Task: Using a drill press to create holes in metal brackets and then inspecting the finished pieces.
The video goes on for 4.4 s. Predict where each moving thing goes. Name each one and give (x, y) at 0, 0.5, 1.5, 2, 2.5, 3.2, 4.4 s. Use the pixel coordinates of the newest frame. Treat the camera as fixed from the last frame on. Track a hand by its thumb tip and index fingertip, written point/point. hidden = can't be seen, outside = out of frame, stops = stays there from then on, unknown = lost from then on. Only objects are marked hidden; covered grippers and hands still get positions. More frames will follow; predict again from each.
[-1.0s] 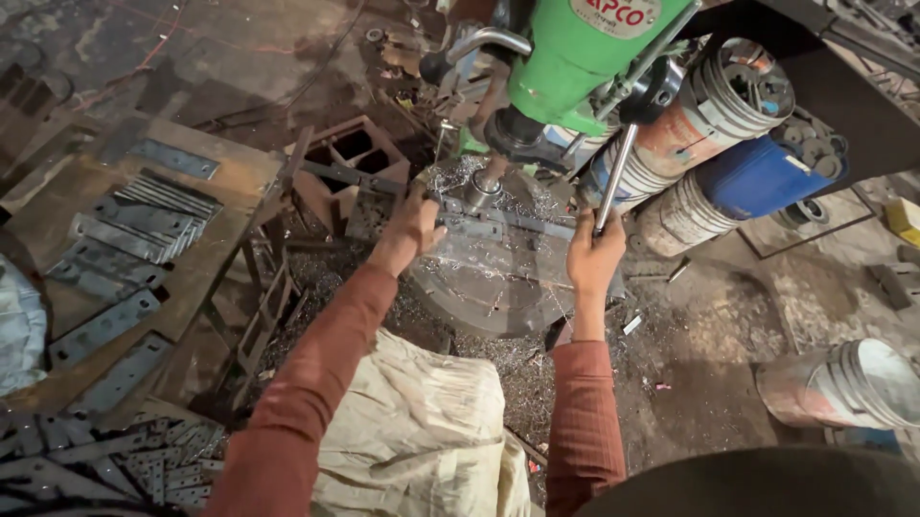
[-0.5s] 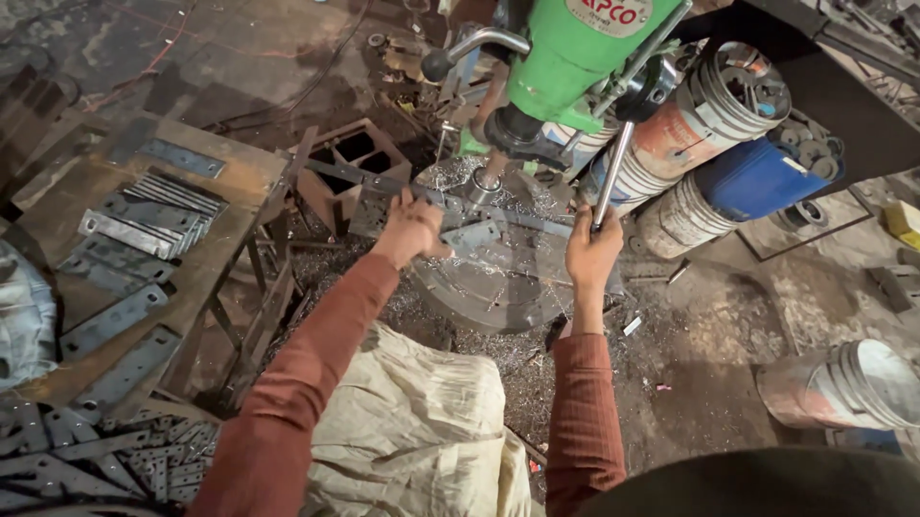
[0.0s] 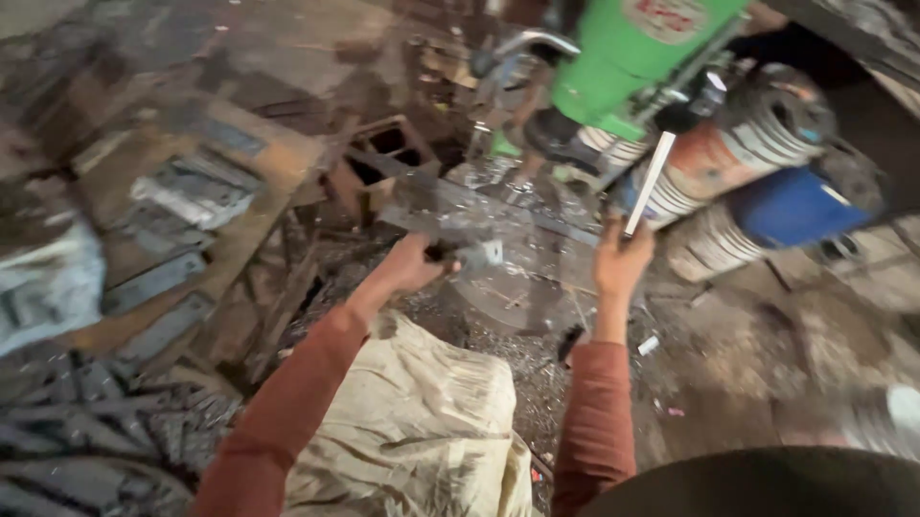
flat metal bracket with holes: (471, 254) (210, 235) (208, 140) stops
left hand: (454, 271)/(442, 255) (200, 232)/(208, 233) (199, 140)/(171, 135) (187, 207)/(192, 187) (76, 240)/(23, 201) (22, 277)/outside (230, 256)/(210, 208)
right hand: (618, 220)/(628, 217) (618, 229)/(618, 235) (627, 229)/(626, 231) (620, 220)/(621, 222) (627, 221)/(629, 230) (626, 222)/(632, 217) (654, 244)/(662, 232)

